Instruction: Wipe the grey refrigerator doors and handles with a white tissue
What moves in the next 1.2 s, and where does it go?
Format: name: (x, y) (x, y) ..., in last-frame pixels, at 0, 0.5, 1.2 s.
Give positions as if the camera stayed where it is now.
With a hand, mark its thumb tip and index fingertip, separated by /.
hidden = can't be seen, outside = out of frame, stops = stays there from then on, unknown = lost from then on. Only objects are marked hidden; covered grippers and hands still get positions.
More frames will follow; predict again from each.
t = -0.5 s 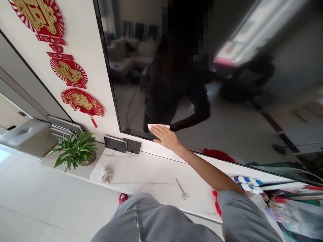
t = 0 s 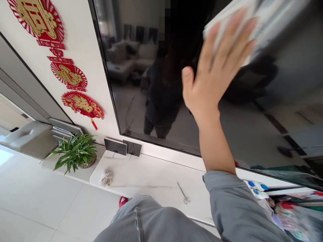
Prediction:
folded white tissue: (231, 32) (180, 118) (242, 99)
right hand: (180, 69)/(211, 26) (169, 130)/(168, 119) (211, 113)/(234, 96)

